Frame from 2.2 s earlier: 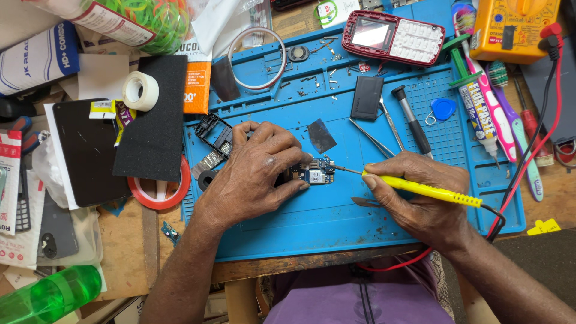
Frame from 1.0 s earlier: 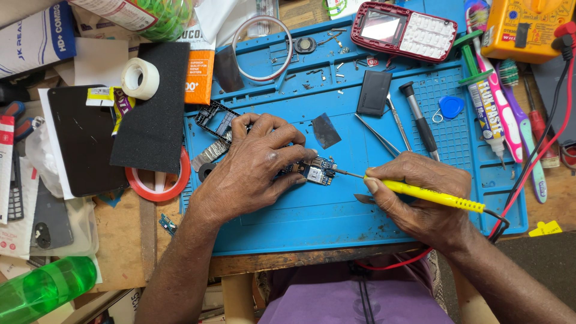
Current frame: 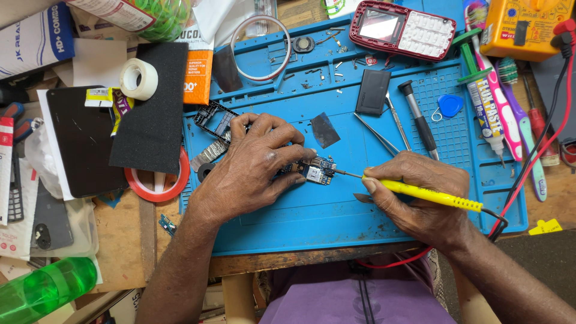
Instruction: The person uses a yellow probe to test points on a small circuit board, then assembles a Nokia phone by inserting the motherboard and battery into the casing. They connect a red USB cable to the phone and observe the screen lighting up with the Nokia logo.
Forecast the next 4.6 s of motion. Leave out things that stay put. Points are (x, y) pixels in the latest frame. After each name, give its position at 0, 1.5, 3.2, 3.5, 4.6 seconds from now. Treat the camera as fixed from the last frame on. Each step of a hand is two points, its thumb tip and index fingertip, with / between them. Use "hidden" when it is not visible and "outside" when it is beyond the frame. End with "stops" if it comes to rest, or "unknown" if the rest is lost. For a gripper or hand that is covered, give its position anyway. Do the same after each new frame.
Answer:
yellow soldering iron probe: (418, 192) (420, 192) outside outside hidden
phone circuit board with screen: (300, 167) hidden hidden hidden (267, 249)
right hand: (366, 180)/(372, 175) (369, 177)/(374, 173) outside outside unknown

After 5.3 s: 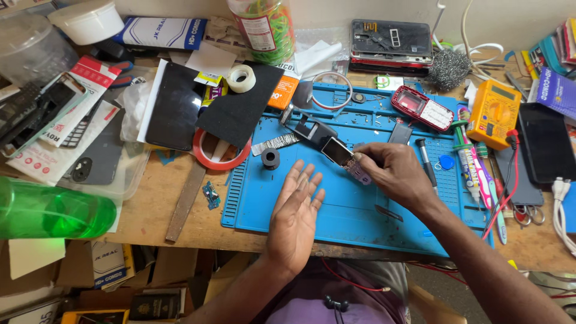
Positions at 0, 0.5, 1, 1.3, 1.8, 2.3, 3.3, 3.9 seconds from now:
phone circuit board with screen: (346, 160) (326, 188) (321, 182) (326, 180) (338, 183) (339, 196) hidden hidden
black phone casing: (311, 130) (311, 130) (345, 156) (366, 172) (362, 181) (365, 188) (369, 192) (370, 191)
left hand: (301, 184)/(303, 160) (298, 171)/(314, 154) (295, 160)/(309, 138) (305, 159)/(312, 139) (347, 167)/(339, 156) (353, 161)/(348, 157) stops
right hand: (358, 156)/(355, 149) (351, 184)/(348, 173) (343, 139)/(335, 125) (358, 142)/(352, 134) (362, 148)/(357, 146) (359, 155)/(356, 146) (360, 158)/(357, 152) (362, 158)/(364, 154)

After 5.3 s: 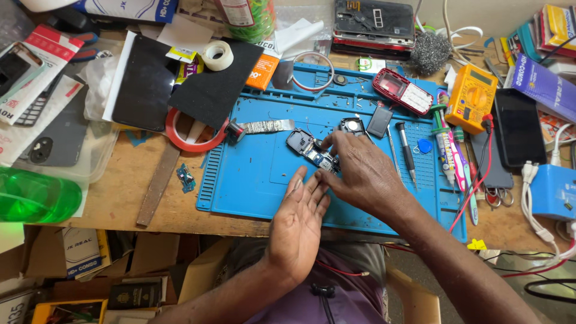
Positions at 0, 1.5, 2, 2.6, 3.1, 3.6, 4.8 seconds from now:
phone circuit board with screen: (313, 151) (316, 171) (322, 169) (330, 175) (333, 177) (333, 177) (329, 142)
black phone battery: (380, 121) (386, 130) (363, 159) (338, 178) (337, 182) (334, 181) (333, 147)
red phone front cover with white keypad: (402, 91) (406, 98) (411, 111) stops
left hand: (298, 187)/(307, 167) (312, 173)/(324, 154) (307, 163)/(330, 155) (320, 172)/(340, 167) (331, 181)/(344, 168) (329, 178)/(343, 168) (325, 159)/(333, 132)
right hand: (320, 174)/(328, 147) (376, 135)/(380, 111) (373, 148)/(363, 137) (347, 170)/(341, 158) (343, 174)/(339, 165) (339, 181)/(335, 165) (335, 172)/(343, 149)

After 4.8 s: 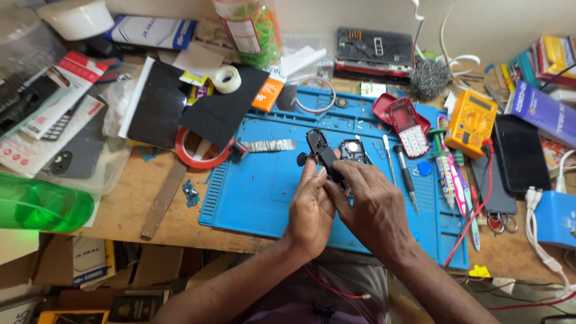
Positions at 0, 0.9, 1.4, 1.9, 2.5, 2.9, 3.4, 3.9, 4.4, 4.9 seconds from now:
phone circuit board with screen: (326, 157) (348, 152) (346, 159) (361, 167) (355, 166) (337, 172) (337, 150) (331, 139) (330, 141) (334, 142)
red USB cable: (333, 290) (333, 290) (333, 290) (333, 290) (333, 290) (333, 290) (342, 305) (387, 273) (376, 274) (374, 274)
left hand: (322, 173)/(330, 148) (348, 164)/(348, 150) (346, 169)/(348, 157) (355, 176)/(357, 167) (352, 181)/(354, 176) (336, 185)/(332, 184) (338, 156)/(340, 153) (331, 142)/(335, 142) (329, 145)/(332, 143) (337, 149)/(335, 145)
right hand: (331, 186)/(339, 164) (357, 164)/(359, 151) (388, 150)/(388, 142) (371, 181)/(363, 174) (448, 250)/(441, 231) outside outside/(379, 310) (362, 193)/(360, 179) (349, 191)/(351, 177) (353, 191)/(354, 179)

